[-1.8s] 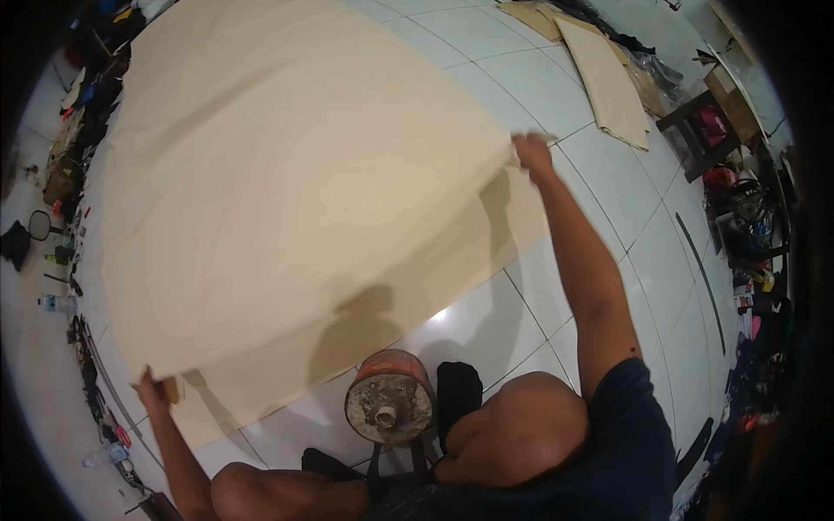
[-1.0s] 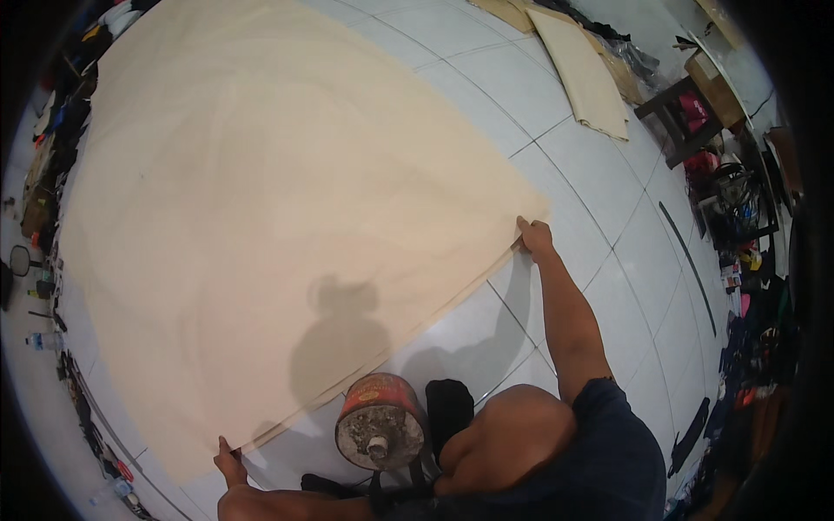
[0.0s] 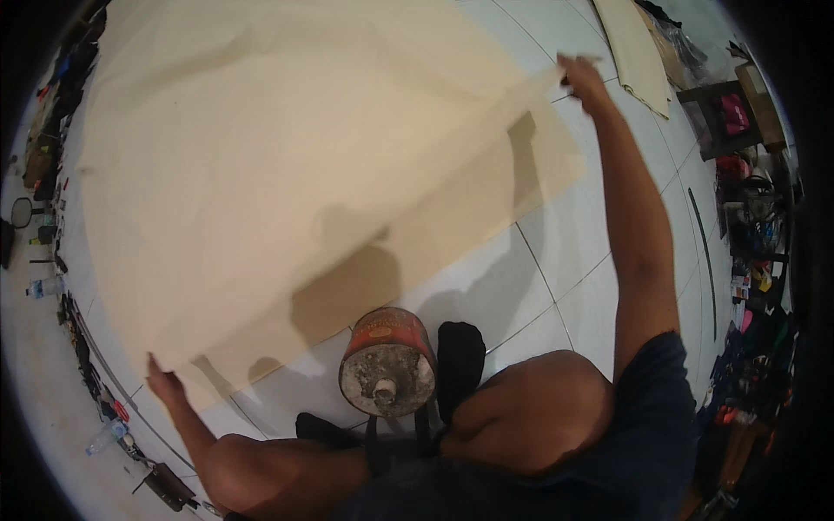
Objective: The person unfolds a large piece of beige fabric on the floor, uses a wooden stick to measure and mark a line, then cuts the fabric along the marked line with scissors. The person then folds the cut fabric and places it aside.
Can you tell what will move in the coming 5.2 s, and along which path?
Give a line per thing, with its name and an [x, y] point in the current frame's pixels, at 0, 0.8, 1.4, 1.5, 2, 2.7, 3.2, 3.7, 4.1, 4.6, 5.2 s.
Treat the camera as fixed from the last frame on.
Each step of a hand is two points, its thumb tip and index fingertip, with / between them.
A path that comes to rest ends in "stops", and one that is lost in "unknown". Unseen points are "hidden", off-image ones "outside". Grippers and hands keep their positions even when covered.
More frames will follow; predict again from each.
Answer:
large beige fabric sheet: [267, 111] [281, 89] [293, 112] [289, 119] [298, 122] [294, 106] [252, 169] [205, 168] [180, 175] [186, 175] [193, 174]
left hand: [152, 356]/[154, 351] [220, 376]/[229, 376] [218, 379]/[227, 378] [220, 379]/[229, 379] [217, 377]/[226, 375] [234, 375]/[240, 369] [221, 379]/[227, 377] [180, 382]/[176, 379] [130, 393]/[126, 397] [192, 395]/[198, 396] [193, 391]/[200, 403]
right hand: [556, 56]/[559, 67] [561, 174]/[562, 189] [564, 177]/[569, 190] [562, 173]/[569, 185] [567, 173]/[574, 185] [582, 178]/[587, 193] [432, 278]/[419, 259] [436, 280]/[425, 251] [436, 279]/[428, 247] [441, 277]/[432, 245] [449, 277]/[444, 243]

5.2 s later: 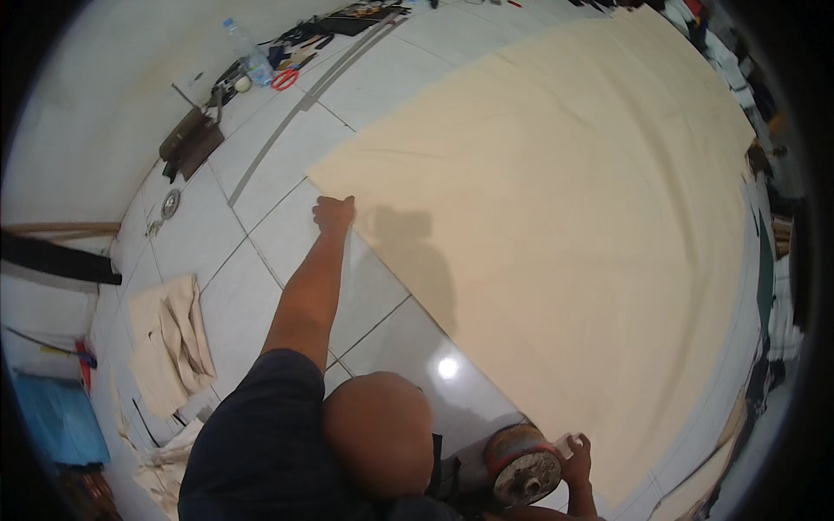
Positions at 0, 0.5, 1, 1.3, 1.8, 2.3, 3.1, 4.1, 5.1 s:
large beige fabric sheet: [580, 189] [587, 214] [640, 145] stops
orange metal can: [524, 466] [524, 466] [524, 466] [524, 466] [519, 455] [534, 461] [573, 399] stops
left hand: [347, 198]/[328, 204] [313, 184]/[308, 156] [464, 333]/[487, 297] [462, 335]/[490, 290] [462, 340]/[493, 294] [461, 345]/[504, 301] [528, 336]/[517, 296] unknown
right hand: [554, 454]/[571, 439] [552, 426]/[567, 410] [561, 433]/[582, 422] [608, 452]/[620, 458] [516, 495]/[530, 475] [544, 475]/[560, 471] [577, 435]/[594, 411] unknown

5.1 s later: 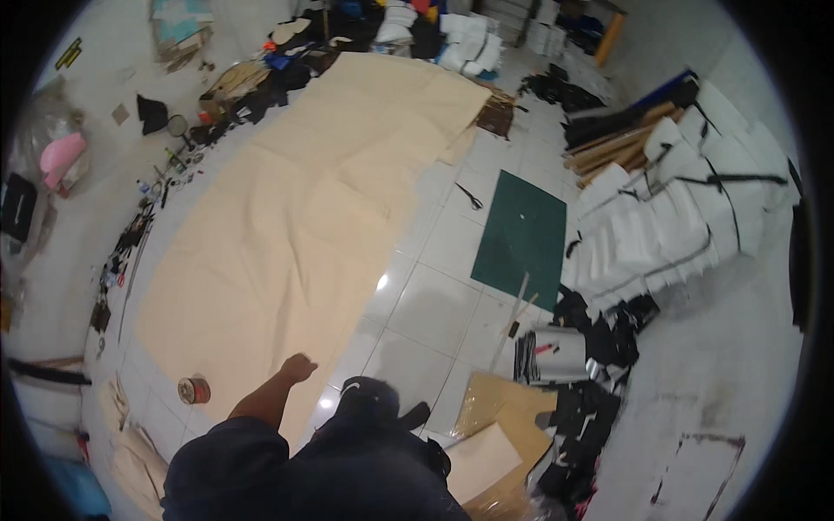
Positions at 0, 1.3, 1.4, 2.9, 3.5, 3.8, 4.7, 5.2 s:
large beige fabric sheet: [297, 215] [297, 215] [297, 215] [323, 220] [338, 227] [329, 235] [320, 237] [326, 235]
left hand: [318, 365]/[309, 363] [520, 192]/[520, 195] [532, 194]/[533, 191] [353, 291]/[357, 291] [373, 292]/[378, 294] [373, 291]/[380, 294] [375, 287]/[380, 287] [384, 297]/[374, 299]
right hand: [460, 506]/[455, 513] [518, 159]/[519, 166] [525, 161]/[525, 170] unknown

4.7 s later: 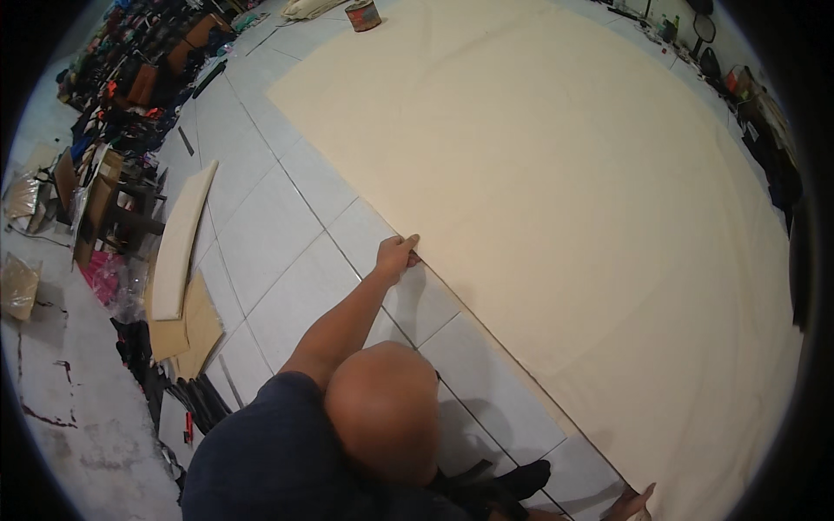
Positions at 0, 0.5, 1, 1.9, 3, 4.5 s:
large beige fabric sheet: [586, 208] [598, 226] [651, 315] [652, 306] [596, 205] [636, 242]
left hand: [418, 233]/[416, 244] [412, 257]/[414, 237] [409, 232]/[402, 242] [405, 230]/[401, 240] [422, 238]/[422, 250] [453, 265]/[437, 230]
right hand: [658, 487]/[651, 479] [640, 481]/[632, 476] [665, 490]/[663, 484] [626, 490]/[619, 488] [554, 434]/[566, 418] [652, 421]/[668, 413]

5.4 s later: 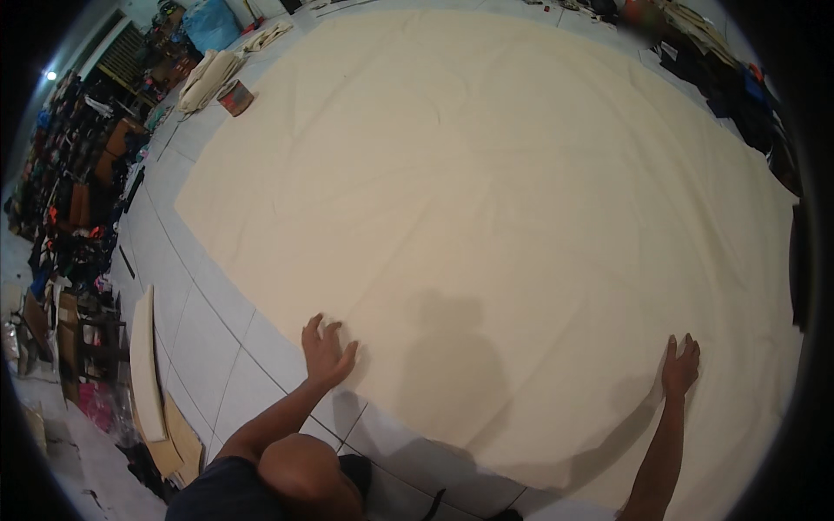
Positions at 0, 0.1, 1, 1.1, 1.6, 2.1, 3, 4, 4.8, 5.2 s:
left hand: [358, 344]/[338, 315] [383, 321]/[363, 289] [420, 305]/[406, 267] [420, 307]/[406, 267] [420, 312]/[407, 274] [592, 178]/[571, 153] [593, 189]/[569, 166] [588, 186]/[567, 160] [580, 179]/[561, 152] [551, 191]/[544, 166]
right hand: [674, 340]/[690, 334] [672, 341]/[689, 333] [642, 326]/[663, 308] [637, 326]/[658, 308] [632, 342]/[651, 323] [631, 349]/[646, 336] [696, 138]/[713, 144] [712, 158]/[725, 166] [637, 321]/[662, 320] [655, 337]/[680, 330]

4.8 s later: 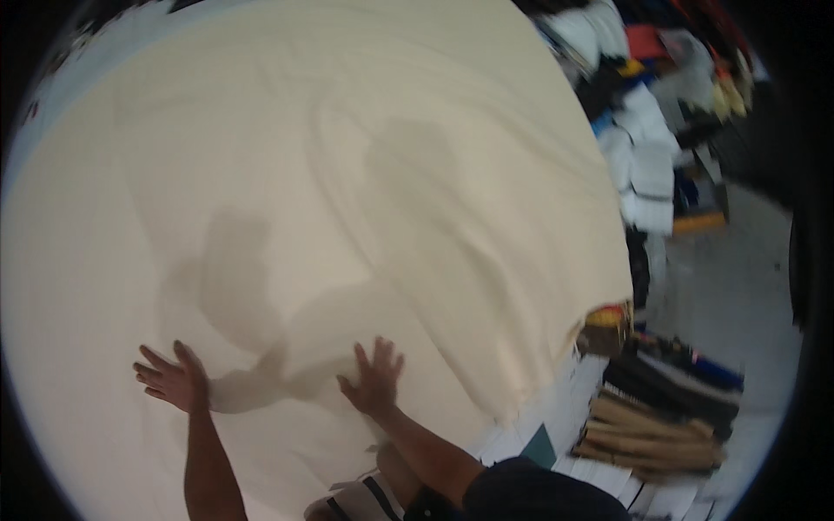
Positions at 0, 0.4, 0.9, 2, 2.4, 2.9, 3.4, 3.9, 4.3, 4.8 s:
long brown cardboard tube: hidden hidden hidden hidden hidden hidden hidden [669, 429] [669, 429] [692, 434]
left hand: [176, 345]/[141, 349] [206, 475]/[177, 460] outside outside outside [620, 510]/[612, 509] [632, 461]/[624, 460] [688, 360]/[682, 356] [662, 398]/[655, 399] [668, 405]/[660, 401]
right hand: [344, 377]/[361, 344] [370, 387]/[387, 352] [477, 423]/[486, 412] [498, 511]/[486, 504] outside outside [614, 484]/[605, 485] [646, 439]/[638, 442] [662, 430]/[658, 438] [687, 427]/[680, 429]

